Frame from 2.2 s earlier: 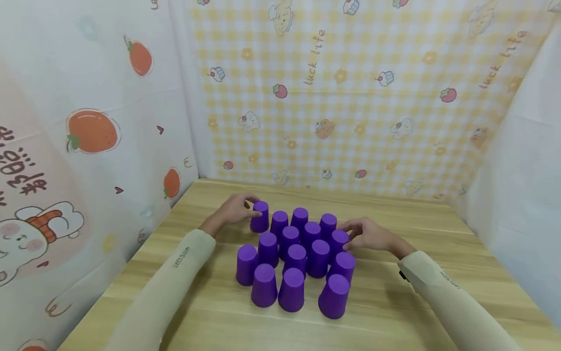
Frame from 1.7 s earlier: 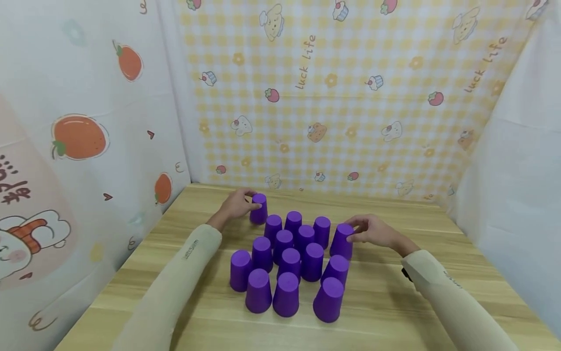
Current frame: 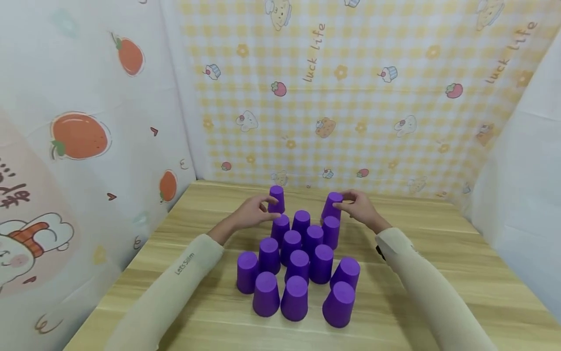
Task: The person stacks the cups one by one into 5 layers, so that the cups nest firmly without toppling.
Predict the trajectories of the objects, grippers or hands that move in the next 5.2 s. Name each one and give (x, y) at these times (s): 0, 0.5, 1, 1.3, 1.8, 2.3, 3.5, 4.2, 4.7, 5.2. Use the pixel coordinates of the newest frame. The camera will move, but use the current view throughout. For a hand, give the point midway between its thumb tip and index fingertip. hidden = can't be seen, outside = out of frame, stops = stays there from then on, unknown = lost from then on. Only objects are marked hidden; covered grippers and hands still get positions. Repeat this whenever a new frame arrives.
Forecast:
purple plastic cup: (332, 206) (310, 200) (297, 198) stops
purple plastic cup: (280, 228) (278, 229) (277, 229) (278, 229) (278, 229) (279, 230) (279, 229) (278, 228) (278, 227) (270, 221)
purple plastic cup: (330, 231) (330, 231) (330, 231) (330, 231) (330, 231) (330, 231) (330, 231) (330, 231) (330, 220) (327, 212)
left hand: (275, 210) (279, 223) (278, 226) (278, 226) (279, 227) (280, 227) (279, 228) (278, 227) (277, 227) (270, 218)
right hand: (333, 200) (311, 193) (300, 193) (298, 195) (297, 196) (300, 200) (332, 221) (330, 225) (331, 212) (327, 203)

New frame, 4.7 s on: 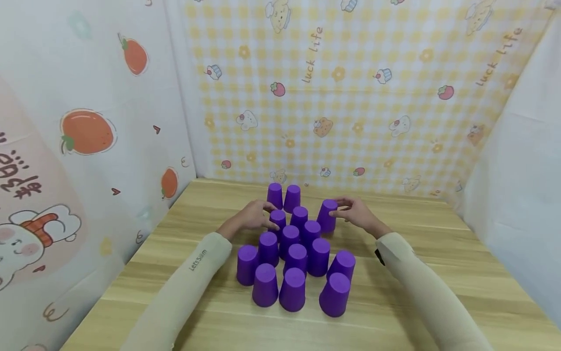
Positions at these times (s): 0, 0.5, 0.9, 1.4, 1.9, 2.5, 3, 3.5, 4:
purple plastic cup: (277, 222) (269, 217) (259, 206) (257, 199) (259, 197) stops
purple plastic cup: (327, 215) (324, 208) (320, 204) (317, 201) (317, 200) (317, 203) (312, 206) (315, 202) (314, 200)
left hand: (276, 223) (269, 214) (258, 200) (254, 193) (257, 192) stops
right hand: (328, 208) (325, 200) (320, 197) (317, 194) (317, 193) (315, 197) (311, 200) (315, 196) (315, 193)

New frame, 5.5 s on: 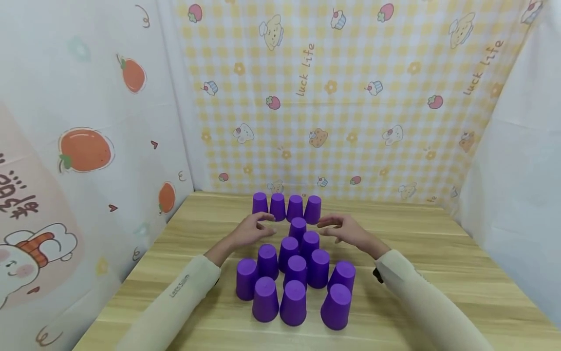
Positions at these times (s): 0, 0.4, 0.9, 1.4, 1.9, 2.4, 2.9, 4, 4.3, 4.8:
purple plastic cup: (310, 243) (310, 243) (311, 243) (326, 231) (332, 219) (330, 212) stops
purple plastic cup: (267, 260) (267, 260) (267, 258) (264, 251) (265, 250) (266, 249) (266, 249) (265, 238) (265, 233) (266, 205)
left hand: (272, 225) (274, 244) (273, 250) (266, 244) (266, 243) (266, 242) (266, 243) (265, 233) (264, 229) (266, 198)
right hand: (316, 229) (310, 240) (312, 239) (328, 222) (334, 210) (332, 203) (333, 205) (348, 262) (348, 269) (345, 272)

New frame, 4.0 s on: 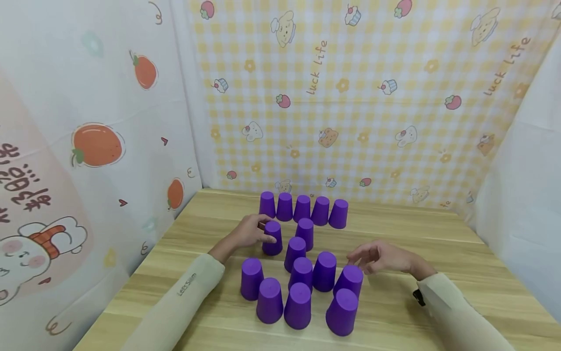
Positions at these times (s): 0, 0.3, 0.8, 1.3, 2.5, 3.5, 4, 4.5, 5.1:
purple plastic cup: (272, 238) (272, 232) (273, 205) (272, 192) (278, 184) stops
purple plastic cup: (350, 279) (350, 279) (349, 278) (351, 275) (342, 230) (321, 200) (306, 188) (300, 186) (294, 185)
left hand: (272, 233) (271, 228) (273, 197) (272, 184) (274, 178) (264, 186) (275, 203) (295, 234) (298, 248)
right hand: (355, 266) (356, 273) (352, 276) (353, 272) (344, 224) (322, 191) (307, 181) (302, 178) (296, 179)

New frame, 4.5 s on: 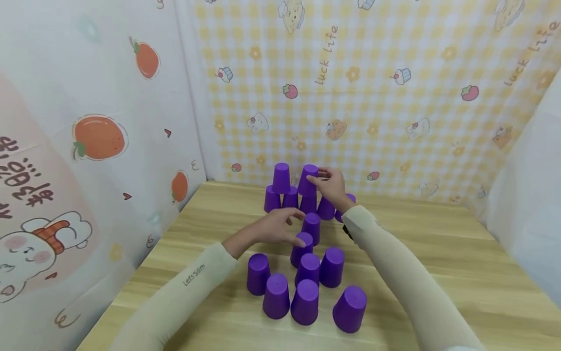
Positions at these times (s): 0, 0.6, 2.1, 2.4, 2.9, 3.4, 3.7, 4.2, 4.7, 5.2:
purple plastic cup: (311, 227) (311, 227) (311, 227) (311, 228) (320, 222) (325, 205) (325, 189) (321, 184) stops
purple plastic cup: (302, 249) (302, 247) (301, 248) (301, 246) (303, 239) (300, 223) (299, 221) (296, 226) (293, 236) (297, 238)
left hand: (303, 231) (306, 244) (300, 242) (300, 241) (303, 231) (299, 215) (298, 213) (296, 218) (295, 229) (296, 231)
right hand: (309, 173) (303, 174) (309, 218) (310, 225) (320, 214) (325, 197) (326, 180) (321, 177) (328, 183) (331, 213)

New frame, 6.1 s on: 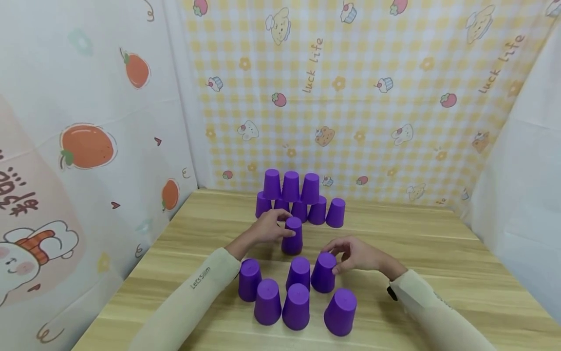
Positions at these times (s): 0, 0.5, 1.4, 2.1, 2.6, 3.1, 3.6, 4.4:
purple plastic cup: (324, 272) (332, 237) (335, 197) (329, 191) stops
purple plastic cup: (292, 236) (293, 222) (291, 216) (285, 212) (285, 204) (283, 180) (284, 160) (282, 161)
left hand: (291, 228) (291, 214) (287, 209) (282, 204) (281, 196) (280, 170) (278, 148) (278, 150)
right hand: (324, 263) (335, 228) (336, 188) (329, 182) (338, 184) (336, 215) (335, 250) (334, 264)

